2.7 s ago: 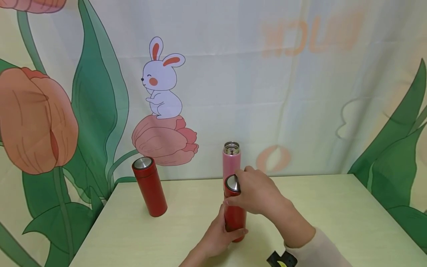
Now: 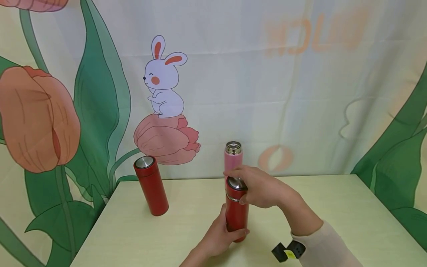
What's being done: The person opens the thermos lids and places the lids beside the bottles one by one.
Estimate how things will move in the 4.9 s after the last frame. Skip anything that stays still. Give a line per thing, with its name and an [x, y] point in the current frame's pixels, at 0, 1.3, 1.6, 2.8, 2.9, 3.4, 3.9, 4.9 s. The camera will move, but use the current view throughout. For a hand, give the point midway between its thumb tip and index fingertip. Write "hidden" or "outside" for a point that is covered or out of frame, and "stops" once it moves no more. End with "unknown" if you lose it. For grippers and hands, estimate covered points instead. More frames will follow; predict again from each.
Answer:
red thermos lid with steel top: [236, 186] [253, 181] [256, 185] [259, 202] [259, 203] [261, 207] [262, 209] [263, 213]
right hand: [227, 181] [237, 176] [241, 179] [244, 196] [244, 196] [245, 199] [248, 202] [249, 207]

